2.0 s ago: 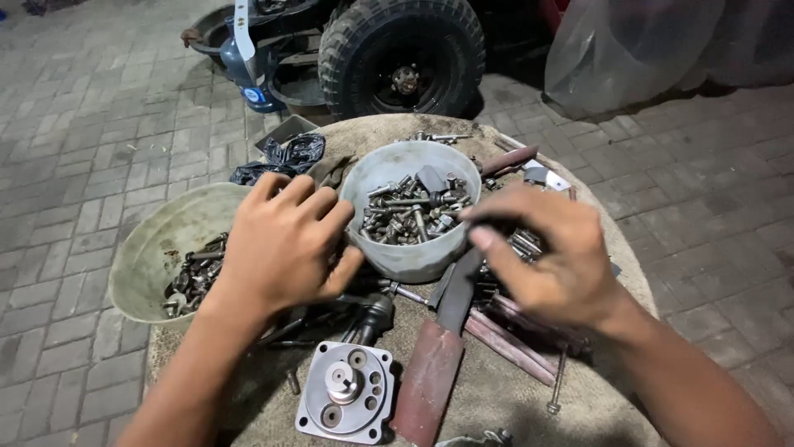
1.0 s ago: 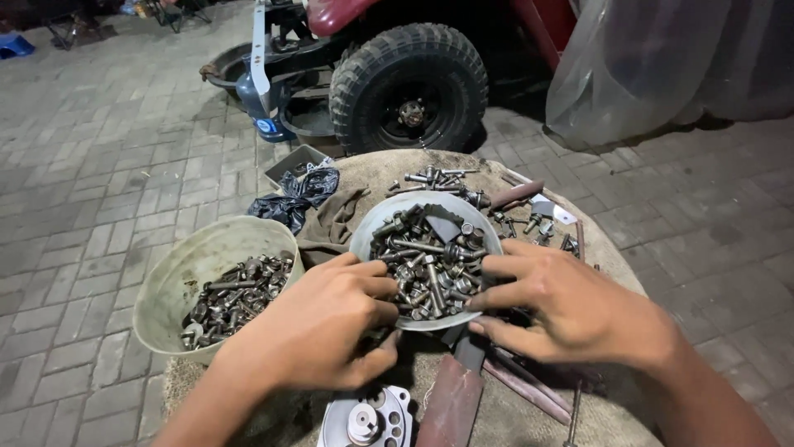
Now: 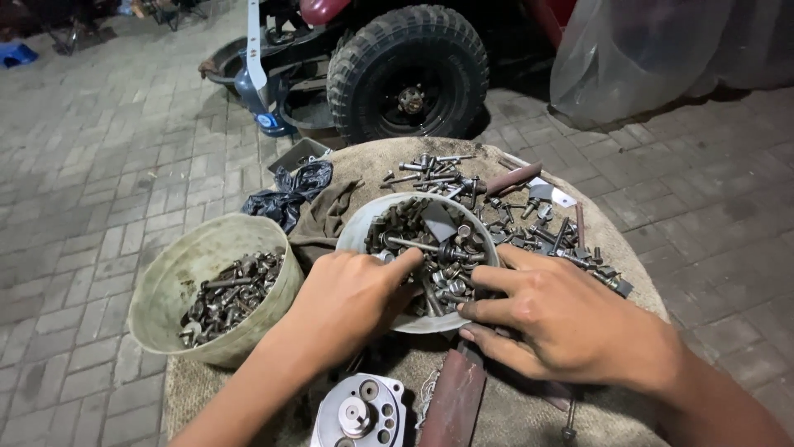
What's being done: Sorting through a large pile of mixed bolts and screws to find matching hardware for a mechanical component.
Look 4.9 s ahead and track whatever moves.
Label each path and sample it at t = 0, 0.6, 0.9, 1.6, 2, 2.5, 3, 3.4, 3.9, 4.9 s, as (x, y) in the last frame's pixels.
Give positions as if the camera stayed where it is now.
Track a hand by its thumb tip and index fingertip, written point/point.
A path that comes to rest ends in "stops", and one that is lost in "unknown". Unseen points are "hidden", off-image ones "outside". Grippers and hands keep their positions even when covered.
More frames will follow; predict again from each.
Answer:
translucent white plastic tub of bolts: (418, 262) (410, 226) stops
long steel flange bolt: hidden (400, 234) (399, 275) (399, 268) (397, 287) (398, 281) (393, 275) (397, 288) (392, 299) (391, 319)
small dark gray sandpaper piece: (453, 318) (453, 318) (453, 318) (443, 322) (481, 252) (469, 307) (443, 292) (412, 252) (413, 259) (415, 272)
left hand: (409, 289)/(405, 263) (378, 251)/(362, 239) (393, 280)/(375, 252) (396, 283)/(419, 234) (406, 324)/(425, 244) (401, 299)/(426, 261) (406, 323)/(401, 218) (409, 339)/(394, 239) (409, 338)/(391, 243) (405, 375)/(393, 263)
right hand: (476, 339)/(467, 318) (470, 298)/(449, 234) (499, 295)/(498, 287) (461, 335)/(441, 325) (494, 245)/(473, 227) (464, 321)/(432, 272) (453, 295)/(440, 263) (431, 256)/(396, 249) (413, 307)/(394, 285) (427, 302)/(414, 282)

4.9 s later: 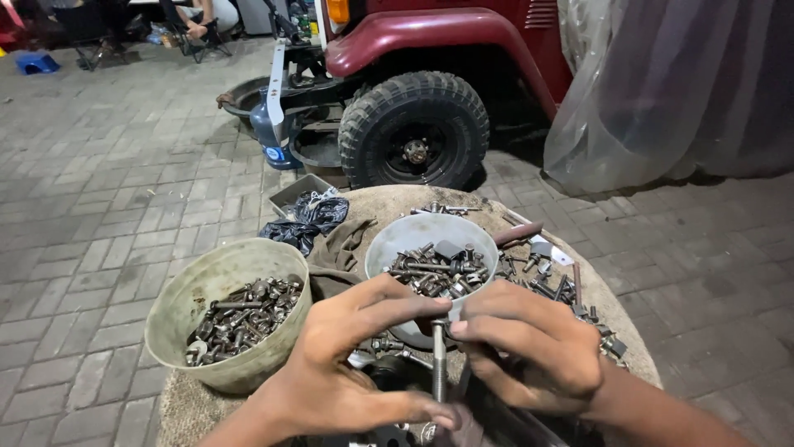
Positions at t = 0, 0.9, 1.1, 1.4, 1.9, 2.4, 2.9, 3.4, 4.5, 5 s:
long steel flange bolt: (439, 361) (443, 363) (449, 380) (451, 372) (443, 357) (438, 365) (451, 378) (448, 382) (442, 373) (445, 363)
left hand: (449, 418)/(446, 307) (446, 431)/(457, 309) (445, 432)/(459, 324) (453, 434)/(461, 318) (450, 408)/(456, 303) (451, 421)/(458, 305) (460, 434)/(445, 290) (452, 433)/(437, 300) (447, 434)/(427, 308) (443, 423)/(420, 305)
right hand: (465, 349)/(459, 327) (470, 362)/(469, 338) (475, 388)/(470, 364) (472, 369)/(471, 349) (472, 348)/(457, 328) (465, 386)/(450, 362) (473, 395)/(450, 368) (469, 376)/(452, 349) (471, 384)/(455, 365) (514, 340)/(523, 317)

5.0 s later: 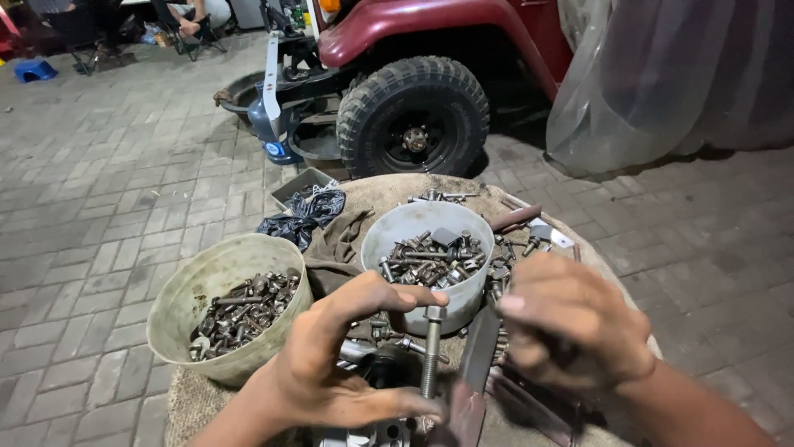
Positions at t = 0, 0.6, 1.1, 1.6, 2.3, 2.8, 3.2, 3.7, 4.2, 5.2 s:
long steel flange bolt: (432, 351) (427, 323) (422, 327) (441, 345) (438, 339) (436, 333) (434, 329) (432, 324) (425, 323) (435, 332)
small dark gray sandpaper piece: hidden (446, 323) (442, 318) (452, 321) (451, 303) (445, 322) (449, 312) (454, 299) (468, 281) (438, 318)
left hand: (433, 411)/(404, 295) (442, 356)/(418, 280) (437, 344)/(423, 286) (453, 355)/(436, 310) (447, 350)/(433, 292) (440, 340)/(440, 290) (432, 339)/(438, 284) (447, 347)/(431, 287) (447, 364)/(425, 275) (455, 372)/(433, 272)
right hand: (503, 326)/(509, 302) (459, 356)/(467, 334) (445, 341)/(441, 326) (446, 334)/(442, 318) (446, 332)/(426, 282) (436, 352)/(421, 291) (435, 339)/(425, 280) (465, 325)/(439, 276) (467, 308)/(462, 257) (444, 336)/(437, 316)

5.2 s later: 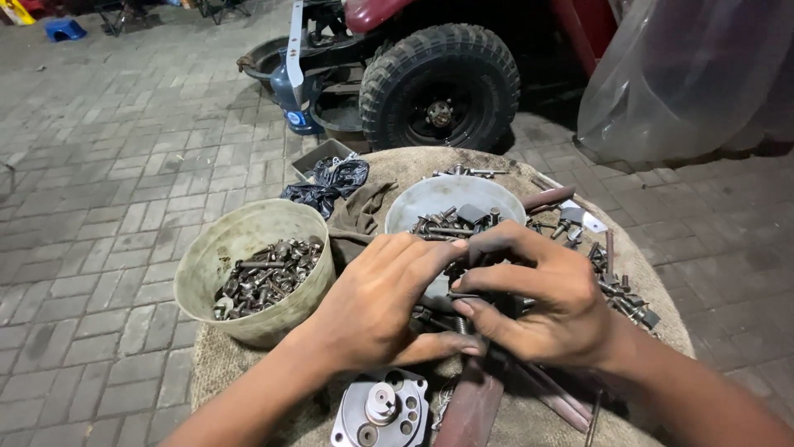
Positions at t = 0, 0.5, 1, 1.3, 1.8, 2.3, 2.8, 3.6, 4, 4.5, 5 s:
long steel flange bolt: (459, 304) (451, 291) (450, 291) (451, 300) (461, 310) (459, 308) (458, 298) (465, 300) (456, 309) (452, 324) (449, 324)
small dark gray sandpaper piece: (463, 291) (452, 275) (454, 262) (455, 272) (468, 277) (463, 281) (465, 284) (459, 286) (462, 308) (463, 301) hidden
left hand: (477, 345)/(461, 243) (473, 332)/(448, 229) (471, 333)/(453, 231) (474, 345)/(457, 243) (480, 358)/(472, 257) (476, 351)/(466, 253) (467, 344)/(452, 245) (469, 340)/(461, 243) (458, 349)/(458, 262) (454, 369)/(457, 275) (453, 370)/(458, 276)
right hand: (467, 309)/(462, 288) (478, 298)/(458, 280) (489, 299)/(462, 271) (481, 299)/(461, 277) (488, 296)/(476, 272) (480, 299)/(468, 281) (479, 302)/(464, 282) (484, 301)/(472, 282) (476, 324)/(464, 304) (483, 322)/(462, 299) (481, 329)/(456, 306)

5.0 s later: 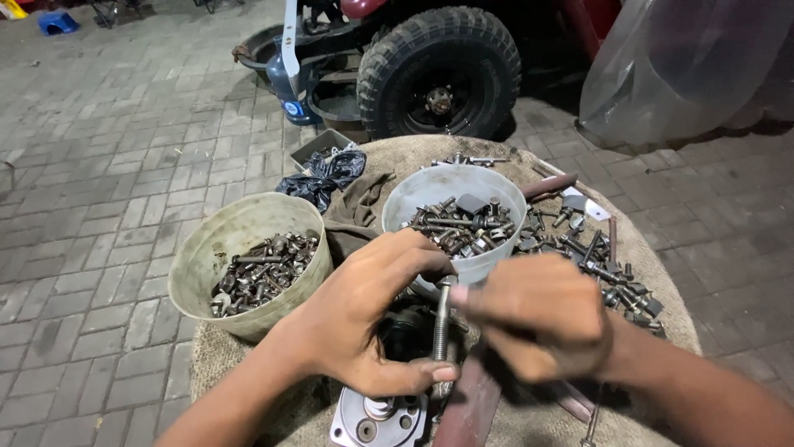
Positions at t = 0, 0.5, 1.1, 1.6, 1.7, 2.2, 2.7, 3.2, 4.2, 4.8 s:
long steel flange bolt: (442, 319) (451, 324) (449, 324) (468, 273) (471, 264) (451, 327) (454, 371) (454, 371) (445, 356) (459, 278)
small dark gray sandpaper piece: hidden hidden (447, 288) (448, 301) (452, 297) (451, 295) (454, 318) (450, 326) (439, 300) (475, 289)
left hand: (447, 365)/(450, 270) (453, 369)/(455, 279) (453, 364)/(454, 269) (454, 342)/(464, 289) (451, 339)/(456, 291) (429, 293)/(456, 265) (421, 342)/(420, 332) (414, 357)/(425, 334) (417, 346)/(443, 318) (422, 270)/(428, 233)
right hand: (476, 322)/(449, 300) (473, 336)/(443, 313) (470, 315)/(451, 287) (454, 345)/(438, 315) (460, 332)/(435, 315) (464, 299)/(448, 284) (504, 349)/(476, 338) (500, 362)/(473, 350) (481, 340)/(452, 318) (461, 306)/(453, 290)

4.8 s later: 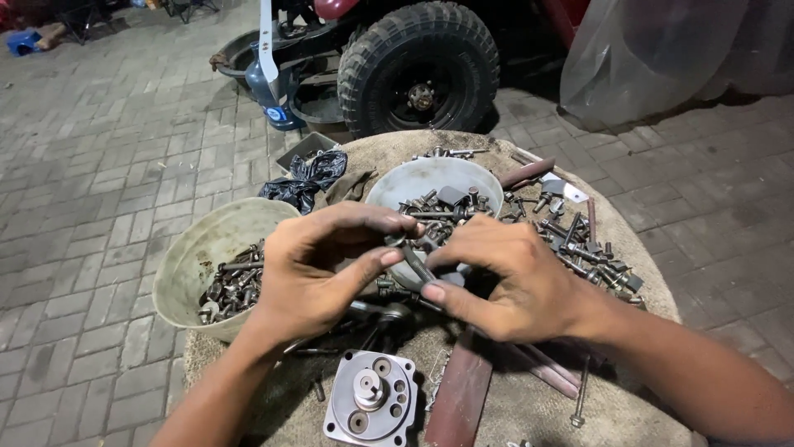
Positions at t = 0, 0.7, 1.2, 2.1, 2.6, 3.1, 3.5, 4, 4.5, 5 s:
long steel flange bolt: (414, 261) (427, 265) (412, 246) (443, 279) (455, 288) (451, 287) (453, 284) (456, 280) (457, 271) (447, 271)
small dark gray sandpaper piece: (449, 276) (447, 300) (457, 228) (467, 267) (466, 290) (452, 285) (445, 289) (440, 288) (471, 250) (455, 252)
left hand: (395, 261)/(398, 225) (425, 313)/(428, 216) (411, 300)/(413, 201) (434, 339)/(450, 238) (441, 350)/(463, 247) (441, 350)/(456, 247) (441, 349)/(453, 246) (444, 341)/(454, 244) (439, 327)/(449, 229) (439, 327)/(441, 226)
right hand: (437, 293)/(429, 279) (428, 312)/(431, 301) (470, 257)/(473, 210) (469, 278)/(472, 261) (470, 297)/(470, 286) (468, 293)/(462, 292) (465, 298)/(458, 285) (460, 299)/(453, 292) (474, 270)/(494, 232) (464, 266)/(459, 247)

